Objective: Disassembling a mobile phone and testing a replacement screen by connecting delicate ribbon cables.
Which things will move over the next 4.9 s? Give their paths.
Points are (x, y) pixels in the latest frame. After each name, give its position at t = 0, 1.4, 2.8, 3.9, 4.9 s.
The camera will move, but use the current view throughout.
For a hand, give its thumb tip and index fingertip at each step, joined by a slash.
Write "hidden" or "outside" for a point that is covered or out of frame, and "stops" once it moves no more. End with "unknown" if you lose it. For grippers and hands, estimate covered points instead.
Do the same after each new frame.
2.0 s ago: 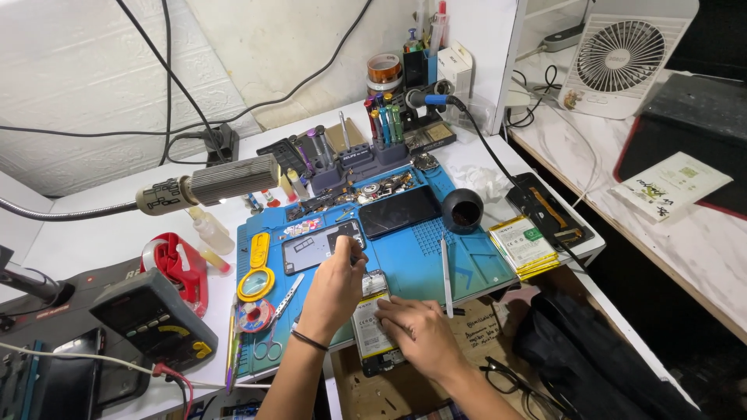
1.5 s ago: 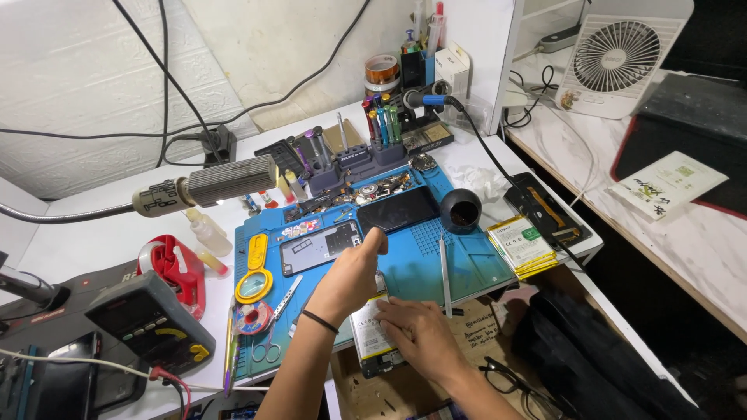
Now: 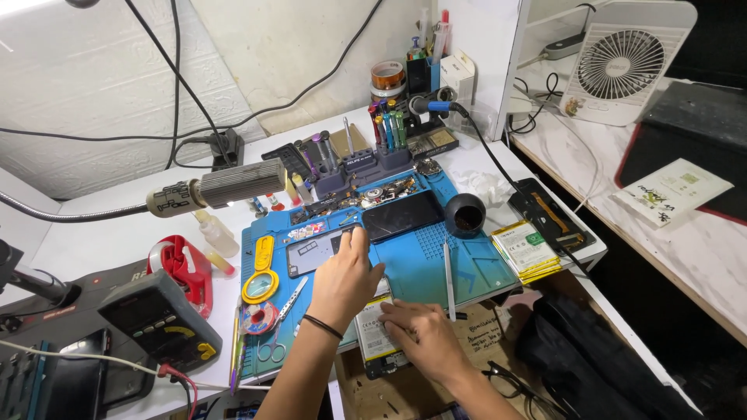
black precision screwdriver: (363, 249) (362, 252) (355, 279) (348, 346) (345, 346)
left hand: (385, 266)/(364, 251) (378, 267)/(361, 252) (361, 288)/(357, 273) (360, 339)/(357, 366) (358, 337)/(358, 363)
right hand: (381, 324)/(378, 313) (381, 325)/(376, 312) (383, 321)/(375, 311) (383, 309)/(378, 304) (320, 232)/(310, 219)

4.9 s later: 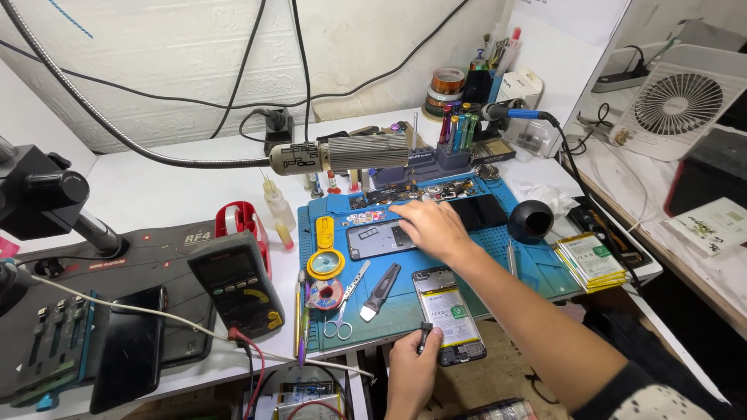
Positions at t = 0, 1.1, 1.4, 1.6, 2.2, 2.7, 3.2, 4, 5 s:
black precision screwdriver: (424, 336) (430, 260) (455, 255) (446, 251) (429, 238) (446, 242) (454, 248) stops
opened phone with yellow-edged battery: (448, 315) (457, 316) (464, 318) stops
left hand: (438, 329)/(437, 354) (441, 263)/(431, 245) (462, 258)/(458, 244) (453, 255)/(449, 235) (435, 244)/(437, 228) (453, 237)/(447, 227) (458, 242)/(456, 243) (461, 243)/(454, 246) (454, 256)/(459, 242)
right hand: (401, 222)/(390, 208) (469, 317)/(456, 313) (476, 317)/(463, 312) (472, 319)/(461, 313) (471, 316)/(459, 316) (472, 318)/(460, 315) stops

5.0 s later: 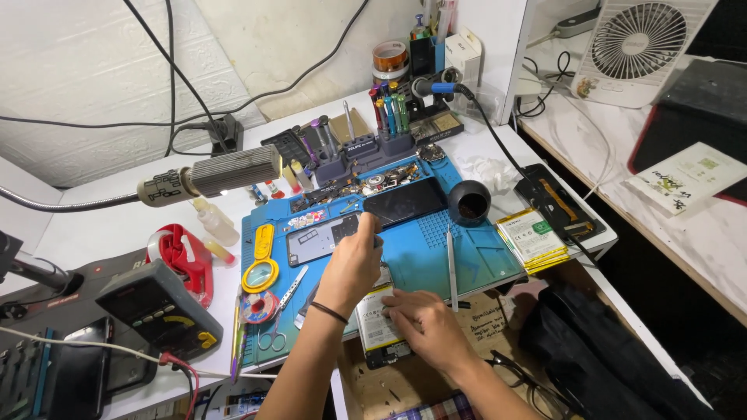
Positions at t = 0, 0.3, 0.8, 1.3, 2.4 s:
black precision screwdriver: (376, 239) (378, 238) (371, 237) (337, 262) (343, 343)
left hand: (374, 249)/(375, 235) (381, 244)/(376, 238) (377, 244)/(374, 232) (349, 262)/(335, 253) (360, 332)/(354, 363)
right hand: (388, 313)/(382, 305) (391, 314)/(382, 305) (391, 314)/(383, 310) (386, 313)/(387, 288) (386, 304)/(380, 294)

